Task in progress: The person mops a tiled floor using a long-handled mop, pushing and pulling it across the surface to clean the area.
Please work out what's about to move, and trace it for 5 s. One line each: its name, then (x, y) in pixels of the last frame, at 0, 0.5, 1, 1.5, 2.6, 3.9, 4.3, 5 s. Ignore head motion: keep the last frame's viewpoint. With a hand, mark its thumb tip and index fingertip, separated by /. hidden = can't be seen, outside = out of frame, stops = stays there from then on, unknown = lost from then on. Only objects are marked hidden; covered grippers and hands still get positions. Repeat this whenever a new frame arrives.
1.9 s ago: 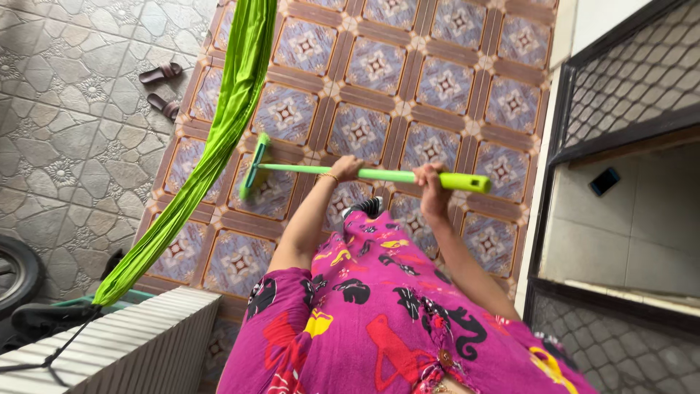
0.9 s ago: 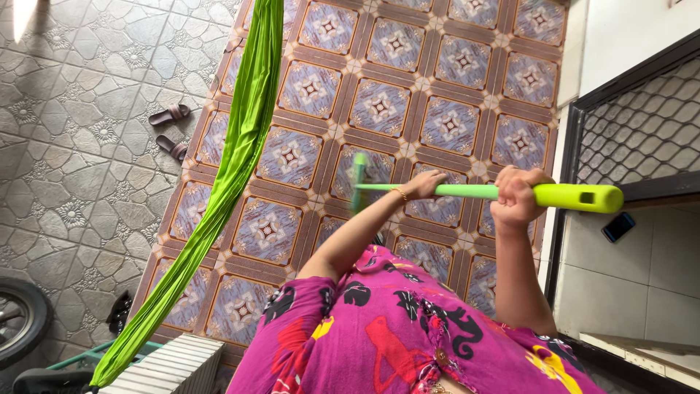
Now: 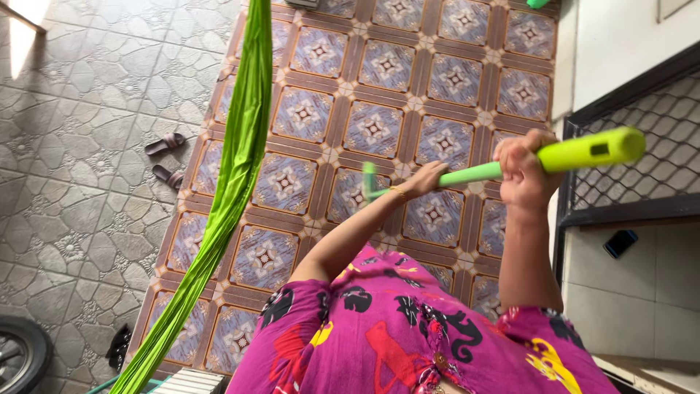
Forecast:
green long-handled brush mop: (446, 180) (443, 200) (365, 199) (410, 182) (385, 195) (424, 197) (359, 191) (459, 192)
left hand: (448, 178)/(452, 170) (448, 203)/(447, 191) (374, 201)/(370, 193) (414, 182)/(413, 172) (391, 200)/(393, 192) (429, 204)/(434, 190) (367, 184)/(365, 179) (460, 174)/(468, 179)
right hand: (524, 151)/(528, 172) (476, 186)/(488, 196) (422, 198)/(428, 209) (485, 173)/(484, 185) (445, 189)/(452, 201) (499, 184)/(507, 199) (422, 194)/(424, 202) (463, 175)/(475, 184)

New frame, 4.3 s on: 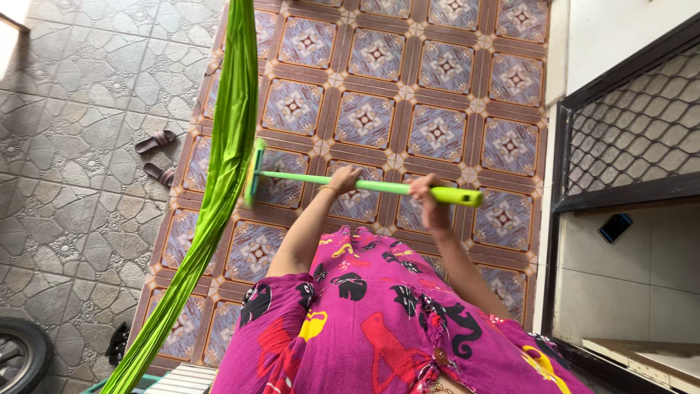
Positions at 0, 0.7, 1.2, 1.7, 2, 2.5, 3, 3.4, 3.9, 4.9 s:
green long-handled brush mop: (357, 184) (457, 182) (409, 190) (367, 190) (419, 178) (457, 194) (396, 192) (377, 187) (482, 188) (396, 216)
left hand: (365, 177)/(363, 172) (458, 164)/(466, 170) (416, 193)/(416, 180) (374, 184)/(373, 179) (423, 183)/(422, 173) (465, 190)/(472, 189) (400, 198)/(406, 183) (382, 180)/(380, 177) (486, 198)/(488, 183) (403, 215)/(406, 207)
right hand: (420, 185)/(422, 193) (460, 164)/(473, 173) (479, 182)/(487, 193) (429, 188)/(433, 198) (508, 164)/(513, 180) (475, 173)/(488, 183) (469, 185)/(473, 194) (449, 186)/(451, 194) (562, 171)/(570, 183) (465, 209)/(470, 221)

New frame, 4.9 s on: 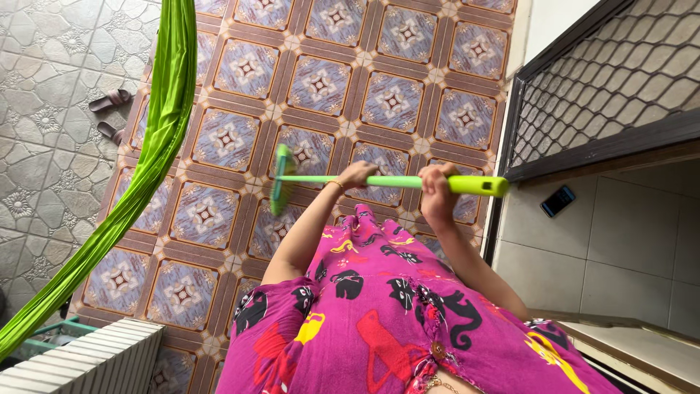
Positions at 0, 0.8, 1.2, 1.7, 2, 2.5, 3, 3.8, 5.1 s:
green long-handled brush mop: (370, 181) (488, 156) (460, 164) (359, 180) (413, 162) (453, 169) (390, 176) (436, 160) (410, 165)
left hand: (377, 183)/(381, 175) (500, 166)/(497, 161) (464, 174)/(463, 171) (365, 182)/(361, 182) (417, 167)/(419, 161) (464, 174)/(462, 171) (396, 180)/(389, 177) (446, 165)/(442, 164) (415, 171)/(407, 168)
right hand: (438, 171)/(443, 184) (523, 117)/(529, 127) (542, 138)/(552, 155) (426, 174)/(430, 184) (510, 139)/(517, 158) (459, 150)/(475, 159) (460, 152)/(468, 165) (496, 134)/(508, 153) (507, 135)/(510, 152)

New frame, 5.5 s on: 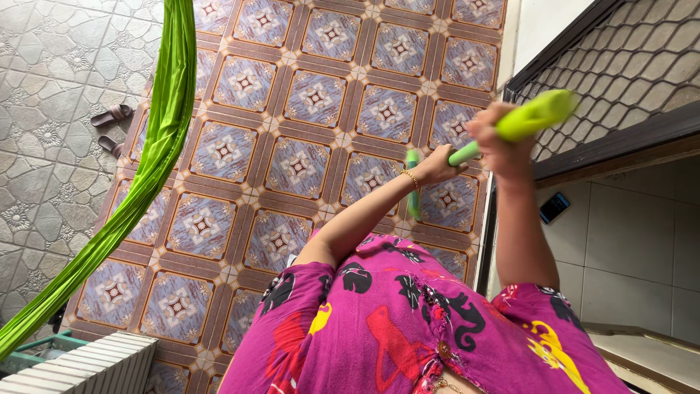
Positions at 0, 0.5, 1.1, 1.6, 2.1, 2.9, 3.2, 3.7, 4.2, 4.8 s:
green long-handled brush mop: (454, 159) (418, 178) (363, 185) (443, 168) (414, 181) (425, 185) (430, 177) (364, 204) (402, 192) (457, 190)
left hand: (467, 167)/(460, 165) (427, 186)/(423, 181) (370, 189)/(366, 188) (455, 174)/(449, 169) (421, 190)/(418, 185) (436, 188)/(429, 187) (446, 178)/(438, 163) (375, 208)/(367, 207) (411, 195)/(411, 192) (473, 194)/(468, 189)
right hand: (472, 126)/(492, 138) (481, 154)/(491, 168) (434, 169)/(435, 180) (443, 139)/(455, 144) (500, 148)/(501, 166) (529, 166)/(529, 179) (428, 182)/(443, 187) (427, 191)/(432, 197) (484, 176)/(492, 187) (467, 177)/(482, 182)

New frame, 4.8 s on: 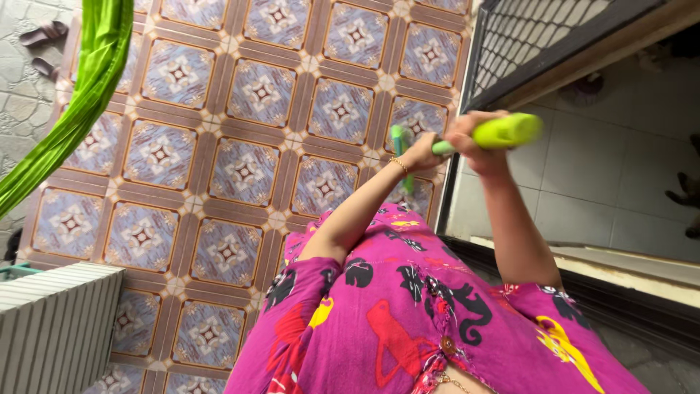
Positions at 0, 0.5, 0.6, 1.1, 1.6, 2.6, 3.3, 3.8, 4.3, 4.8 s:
green long-handled brush mop: (439, 148) (350, 171) (338, 172) (423, 150) (417, 156) (331, 151) (381, 152) (331, 164) (299, 149) (395, 144)
left hand: (456, 152)/(450, 146) (358, 176)/(357, 174) (345, 178)/(340, 176) (437, 154)/(429, 149) (427, 161)/(421, 155) (339, 155)/(332, 151) (402, 157)/(396, 144) (341, 173)/(338, 168) (307, 146)/(304, 145) (407, 142)/(397, 138)
right hand: (451, 134)/(466, 139) (416, 160)/(423, 169) (400, 164)/(407, 173) (510, 127)/(517, 136) (486, 142)/(497, 147) (407, 129)/(409, 132) (388, 143)/(402, 145) (379, 161)/(390, 168) (342, 139)/(349, 147) (462, 104)/(476, 114)

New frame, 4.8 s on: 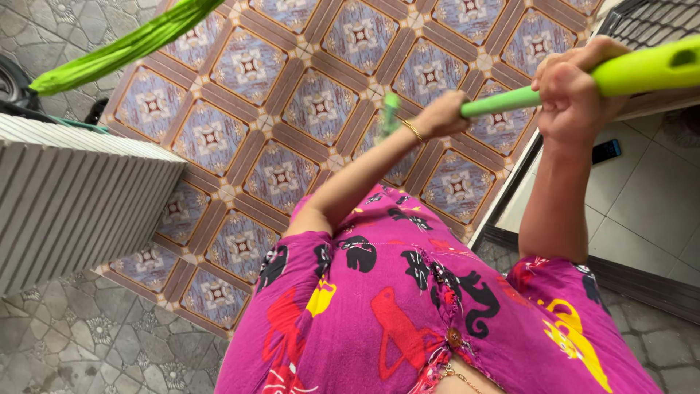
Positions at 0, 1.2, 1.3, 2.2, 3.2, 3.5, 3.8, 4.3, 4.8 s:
green long-handled brush mop: (466, 109) (355, 115) (393, 112) (374, 126) (469, 141) (430, 134) (364, 127) (429, 125) (444, 142)
left hand: (474, 118)/(465, 111) (361, 116)/(356, 115) (396, 117)/(394, 115) (383, 137)/(375, 132) (473, 151)/(467, 150) (433, 144)/(424, 140) (363, 135)/(358, 135) (434, 134)/(431, 132) (450, 152)/(439, 145)
right hand: (567, 72)/(579, 88) (430, 126)/(426, 137) (498, 106)/(497, 119) (438, 133)/(444, 142) (484, 114)/(493, 124) (502, 130)/(509, 145) (420, 144)/(418, 154) (527, 116)/(530, 137) (463, 126)/(472, 137)

